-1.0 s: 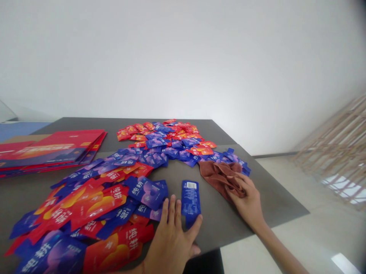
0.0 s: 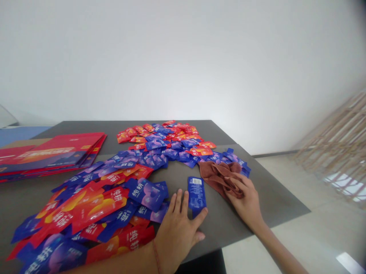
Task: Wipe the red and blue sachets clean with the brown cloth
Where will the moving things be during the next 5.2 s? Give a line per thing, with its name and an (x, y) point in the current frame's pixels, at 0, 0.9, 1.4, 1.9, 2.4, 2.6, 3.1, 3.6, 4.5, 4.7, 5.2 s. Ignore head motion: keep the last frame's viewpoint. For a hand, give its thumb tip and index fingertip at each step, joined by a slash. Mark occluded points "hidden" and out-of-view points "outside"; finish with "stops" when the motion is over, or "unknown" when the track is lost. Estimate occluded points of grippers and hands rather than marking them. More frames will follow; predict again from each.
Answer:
brown cloth: (221, 178) (220, 177) (220, 178) (220, 178) (221, 178) (221, 177) (225, 179) (202, 205) (204, 182) (201, 195) (195, 195)
blue sachet: (197, 195) (196, 193) (194, 189) (197, 187) (199, 203) (199, 204) (198, 204) (198, 225) (199, 207) (197, 214) (198, 217)
left hand: (205, 239)/(207, 209) (205, 240)/(207, 210) (196, 217)/(200, 205) (188, 207)/(195, 207) (189, 228)/(195, 220) (189, 235)/(193, 230) (198, 255)/(199, 236) (197, 253)/(199, 240) (195, 251)/(199, 239) (196, 253)/(199, 240) (195, 251)/(200, 238)
right hand: (227, 188)/(226, 180) (227, 188)/(226, 179) (227, 188)/(226, 179) (227, 188)/(226, 180) (227, 188)/(226, 179) (227, 188)/(226, 180) (231, 188)/(232, 182) (208, 223)/(201, 213) (207, 188)/(202, 182) (203, 207)/(197, 199) (200, 208)/(192, 201)

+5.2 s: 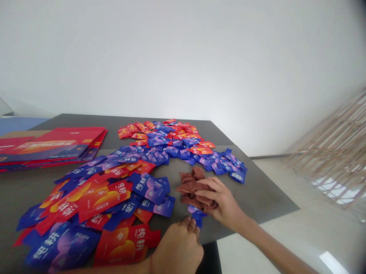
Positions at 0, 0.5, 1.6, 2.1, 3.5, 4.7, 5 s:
brown cloth: (196, 190) (206, 179) (220, 180) stops
blue sachet: (197, 212) (198, 201) (199, 198) (200, 196) (207, 206) (201, 194) (201, 195)
left hand: (194, 243)/(198, 231) (192, 241)/(198, 232) (200, 241)/(211, 226) (201, 242)/(204, 216) (201, 203)/(201, 210) (193, 212)/(194, 210) (186, 205)/(188, 204)
right hand: (201, 203)/(193, 196) (209, 184)/(207, 177) (227, 184)/(227, 178) (226, 185)/(226, 178) stops

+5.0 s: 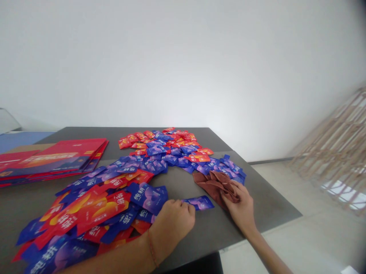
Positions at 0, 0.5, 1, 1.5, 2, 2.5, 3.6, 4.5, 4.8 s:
blue sachet: (199, 203) (162, 181) (131, 170) (137, 163) stops
blue sachet: (171, 160) (171, 160) (171, 160) (171, 160) (171, 160) (171, 160) (175, 158) (187, 210) (188, 206)
left hand: (185, 214)/(187, 213) (154, 166)/(160, 169) (121, 160)/(126, 162) (126, 162)/(125, 162) (157, 173)/(158, 171) (161, 173)/(158, 169) (180, 166)/(180, 167) (186, 188)/(187, 189) (197, 237)/(197, 224)

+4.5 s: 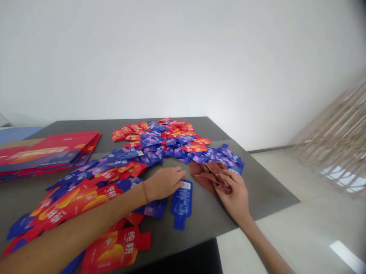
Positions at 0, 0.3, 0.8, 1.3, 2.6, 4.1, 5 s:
brown cloth: (212, 177) (212, 178) (212, 177) (211, 183) (182, 199) (222, 177) (221, 178)
blue sachet: (182, 201) (183, 197) (184, 200) (185, 200) (185, 222) (182, 198) (183, 194)
left hand: (181, 180)/(183, 180) (192, 226)/(193, 214) (184, 248)/(188, 231) (193, 251)/(192, 239) (197, 255)/(188, 253) (196, 235)/(198, 219) (201, 237)/(195, 232)
right hand: (218, 184)/(217, 177) (218, 185)/(218, 177) (219, 185)/(218, 178) (211, 190)/(211, 182) (193, 212)/(179, 208) (227, 185)/(227, 178) (225, 185)/(225, 179)

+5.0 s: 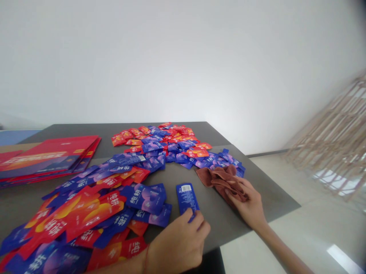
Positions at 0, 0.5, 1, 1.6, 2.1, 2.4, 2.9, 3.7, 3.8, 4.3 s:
brown cloth: (223, 183) (221, 182) (222, 183) (222, 183) (222, 182) (220, 182) (219, 183) (187, 210) (189, 199) (193, 188)
blue sachet: (187, 200) (185, 196) (182, 196) (181, 197) (189, 208) (189, 212) (189, 212) (191, 234) (190, 224) (191, 216)
left hand: (207, 245)/(200, 240) (201, 231)/(204, 219) (200, 229)/(198, 225) (206, 244)/(200, 240) (197, 248)/(194, 252) (187, 253)/(191, 240) (190, 261)/(186, 261) (205, 266)/(193, 268) (204, 268)/(189, 266) (202, 268)/(188, 265)
right hand: (228, 190)/(227, 184) (227, 191)/(227, 184) (227, 191)/(227, 184) (227, 191)/(226, 184) (227, 191)/(227, 184) (225, 192)/(225, 185) (224, 195)/(222, 185) (202, 229)/(181, 222) (202, 216)/(183, 207) (199, 204)/(192, 192)

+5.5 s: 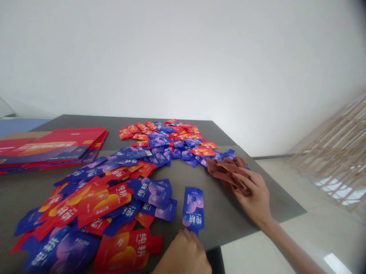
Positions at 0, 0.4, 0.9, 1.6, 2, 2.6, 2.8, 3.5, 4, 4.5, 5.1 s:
blue sachet: (193, 209) (193, 208) (195, 203) (196, 207) (205, 204) (215, 215) (195, 197) (97, 159) (97, 167) hidden hidden
left hand: (202, 258)/(191, 252) (196, 254)/(190, 251) (201, 230)/(202, 204) (200, 230)/(204, 202) (201, 221)/(209, 219) (196, 206)/(207, 210) (179, 187)/(185, 192) (107, 151)/(111, 152) (114, 160)/(115, 158) (143, 162)/(144, 161) (168, 186)/(169, 170)
right hand: (235, 185)/(232, 175) (231, 189)/(227, 180) stops

